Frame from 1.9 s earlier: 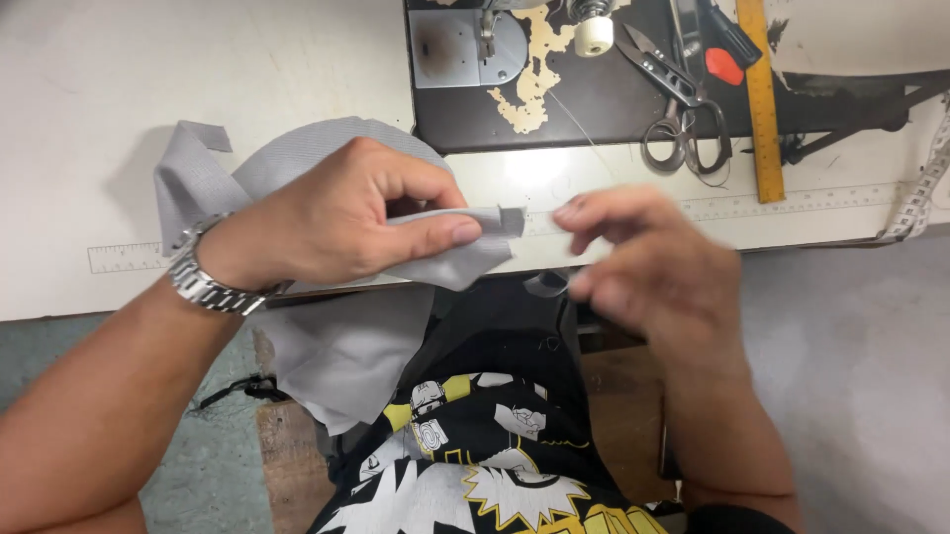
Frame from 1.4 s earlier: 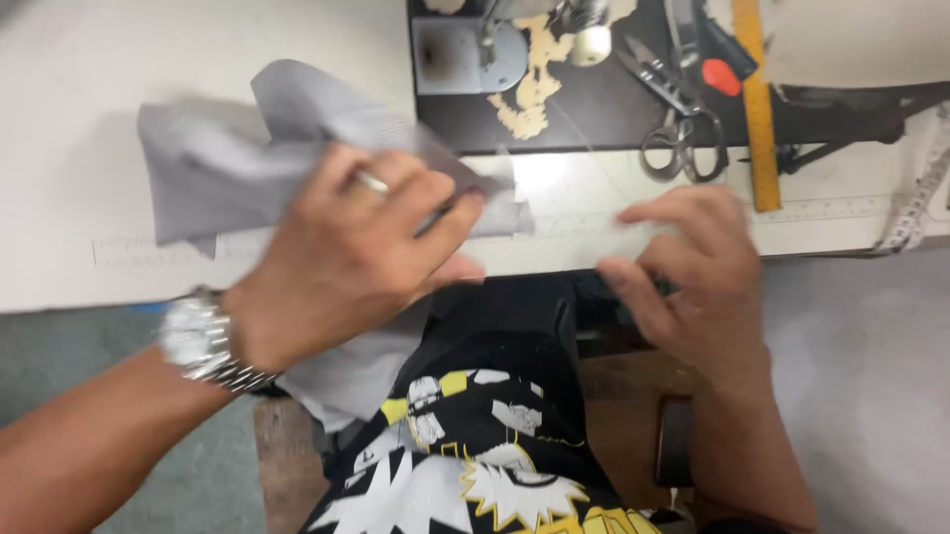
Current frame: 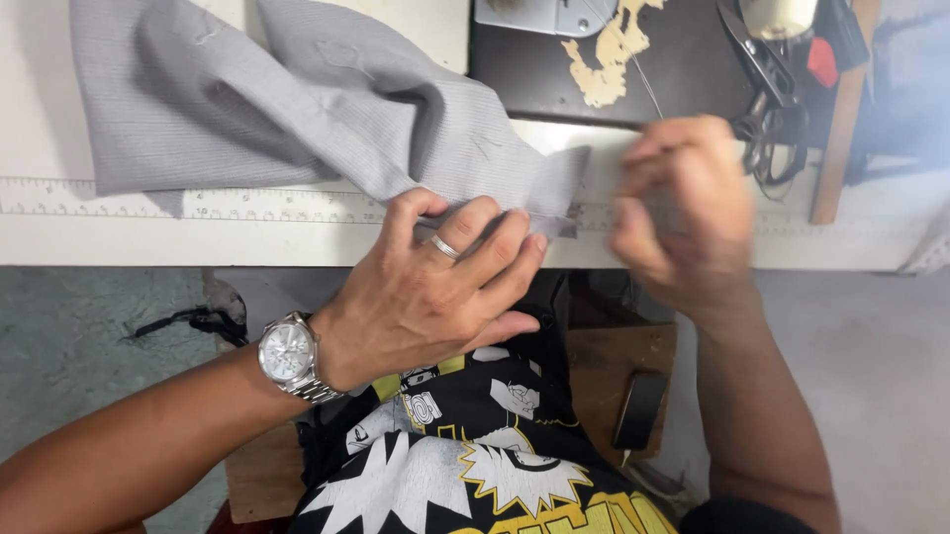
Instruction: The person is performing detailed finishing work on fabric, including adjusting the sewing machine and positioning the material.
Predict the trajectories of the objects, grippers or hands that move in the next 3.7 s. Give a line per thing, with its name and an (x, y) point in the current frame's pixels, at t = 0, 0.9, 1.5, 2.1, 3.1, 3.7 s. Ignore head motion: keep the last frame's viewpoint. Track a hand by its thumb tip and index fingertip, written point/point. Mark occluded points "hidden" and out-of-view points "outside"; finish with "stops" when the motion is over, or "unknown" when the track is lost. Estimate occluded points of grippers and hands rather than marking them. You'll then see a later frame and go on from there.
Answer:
grey fabric piece: (327, 111) (327, 116) (370, 131) (393, 154) (419, 157) (369, 156)
metal thread snips: (760, 59) (760, 59) (760, 59) (760, 59) (760, 59) (776, 38)
left hand: (547, 322)/(535, 239) (533, 277)/(532, 239) (560, 271)/(576, 238) (568, 250)/(584, 244) (618, 243)/(627, 225) (583, 200)/(571, 183)
right hand: (620, 199)/(619, 198) (692, 240)/(704, 241) (598, 229)/(593, 243) (616, 244)/(636, 242) (620, 248)/(663, 179) (746, 122)/(752, 80)

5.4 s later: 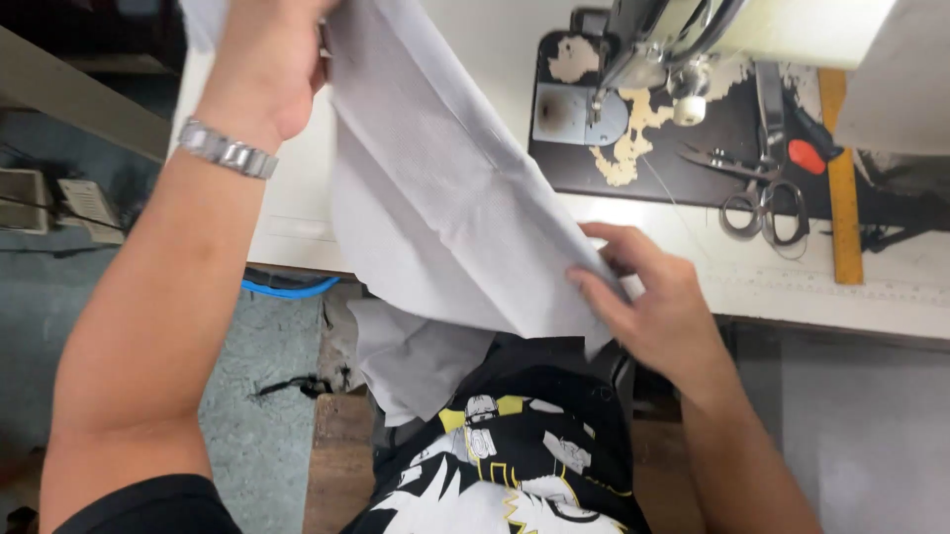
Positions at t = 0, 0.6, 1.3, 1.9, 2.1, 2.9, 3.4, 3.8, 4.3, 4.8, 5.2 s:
grey fabric piece: (445, 200) (501, 236) (519, 240) (496, 239) (489, 238) (519, 231) (504, 228) (503, 228) (529, 227) (518, 239) (523, 235)
left hand: (360, 11)/outside (511, 198)/(495, 191) (479, 228)/(477, 245) (469, 216)/(456, 243) (461, 215)/(449, 242) (504, 201)/(448, 221) (507, 191)/(444, 204) (499, 229)/(474, 227) (508, 220)/(481, 238) (513, 234)/(496, 252) (505, 235)/(503, 253)
right hand: (574, 282)/(580, 234) (598, 255)/(619, 212) (557, 257)/(560, 246) (510, 237)/(512, 231) (500, 231)/(501, 225) (553, 221)/(570, 184) (514, 232)/(524, 223) (523, 205)/(529, 201) (553, 214)/(568, 211) (524, 234)/(522, 221) (536, 237)/(543, 229)

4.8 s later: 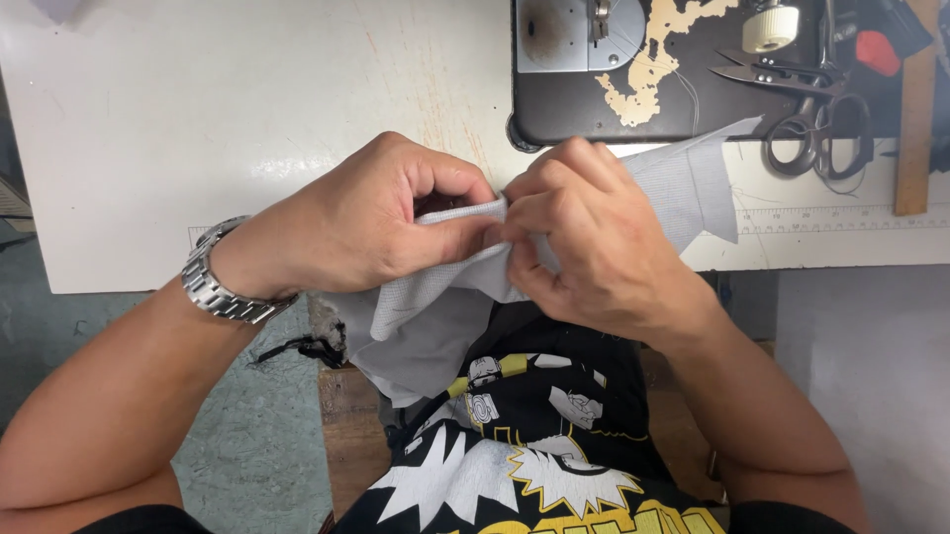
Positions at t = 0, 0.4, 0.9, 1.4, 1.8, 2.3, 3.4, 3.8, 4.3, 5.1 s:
grey fabric piece: (512, 237) (518, 232) (545, 229) (545, 233) (548, 243) (536, 272) (515, 264) (550, 276) (557, 287) (564, 290)
left hand: (506, 235)/(487, 258) (495, 235)/(494, 253) (483, 227)/(493, 246) (500, 230)/(505, 248) (516, 242)/(519, 262) (468, 268)/(455, 277) (503, 295)/(498, 291) (514, 288)/(488, 293) (536, 291)/(511, 301) (524, 272)/(507, 290)
right hand: (517, 222)/(516, 217) (534, 227)/(547, 232) (600, 221)/(636, 211) (593, 240)/(596, 242) (571, 251)/(580, 256) (571, 290)/(535, 217) (536, 254)/(546, 267) (643, 251)/(641, 249) (588, 283)/(593, 291) (641, 258)/(617, 237)

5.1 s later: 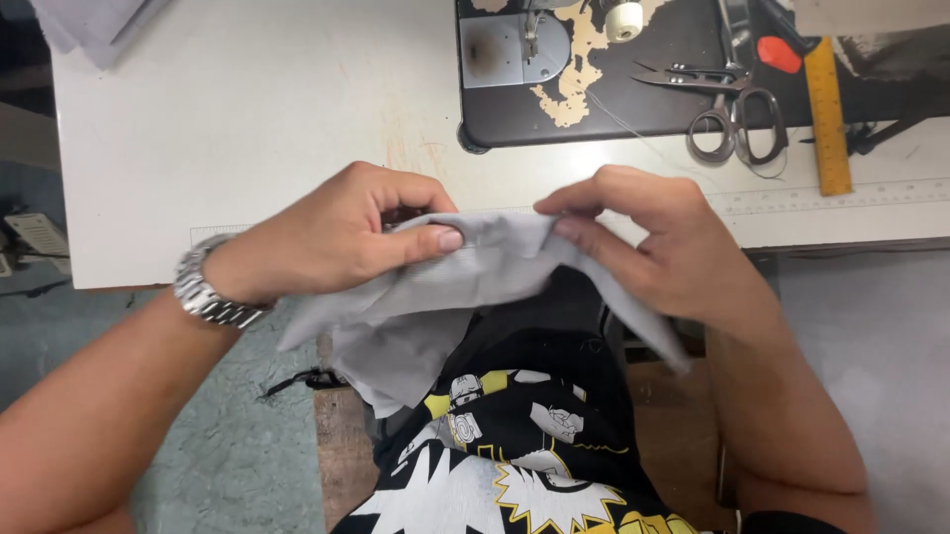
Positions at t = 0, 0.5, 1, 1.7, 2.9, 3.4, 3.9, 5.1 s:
grey fabric piece: (497, 260) (464, 241) (498, 225) (497, 223) (498, 240) (490, 249) (473, 264) (485, 270)
left hand: (459, 242)/(449, 263) (474, 215)/(443, 242) (472, 245)/(450, 254) (462, 220)/(468, 249) (466, 225)/(451, 265) (462, 232)/(443, 231) (449, 279)/(458, 283) (459, 259)/(455, 283)
right hand: (562, 228)/(540, 211) (479, 208)/(485, 210) (513, 235)/(524, 197) (489, 266)/(519, 259) (571, 206)/(569, 205) (530, 241)/(541, 240) (498, 276)/(507, 273) (556, 284)/(553, 287)

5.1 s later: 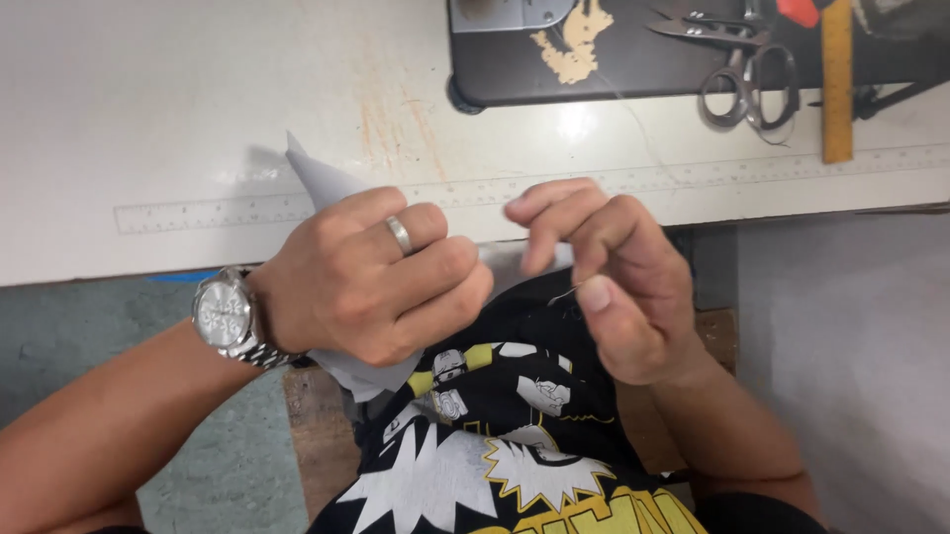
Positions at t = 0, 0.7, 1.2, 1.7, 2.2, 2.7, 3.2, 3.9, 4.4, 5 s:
grey fabric piece: (497, 264) (265, 142) (222, 42) stops
black-handled screwdriver: outside outside outside (948, 52) (800, 56) (806, 84) (775, 88) hidden hidden hidden
left hand: (468, 252)/(461, 277) outside (283, 126)/(291, 48) (485, 112)/(485, 73) (545, 120)/(564, 61) outside (686, 6)/outside outside/(649, 15) outside/(626, 22) outside
right hand: (583, 281)/(576, 282) (541, 222)/(559, 194) outside (930, 71)/outside (776, 85)/(763, 50) (758, 91)/(754, 57) (723, 97)/(723, 57) outside (715, 71)/(716, 70) (724, 92)/(729, 96)

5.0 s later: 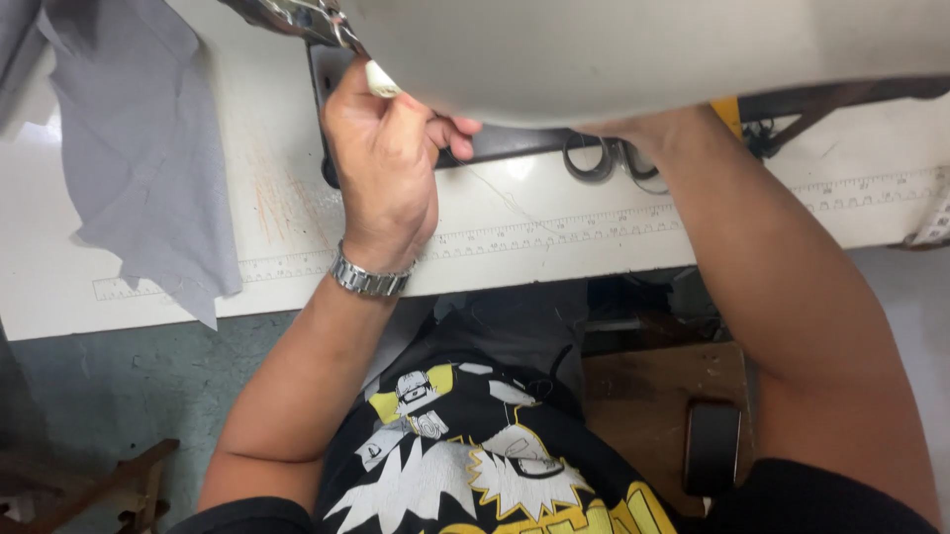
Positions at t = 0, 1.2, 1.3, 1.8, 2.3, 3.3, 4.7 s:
thread tension assembly with white knob: (377, 74) (403, 69) (408, 63) (391, 72) (417, 96) (318, 141) (305, 161)
left hand: (431, 74)/(432, 66) (428, 60)/(469, 59) (446, 83)/(455, 49) (431, 104)/(366, 78) (455, 126)/(400, 107) (323, 178)/(294, 144) (310, 192)/(277, 171)
right hand: (629, 143)/(647, 141) (465, 27)/(521, 68) (452, 31)/(485, 90) (454, 38)/(496, 83) (465, 48)/(462, 45) (461, 348)/(456, 333) (386, 306)/(367, 298)

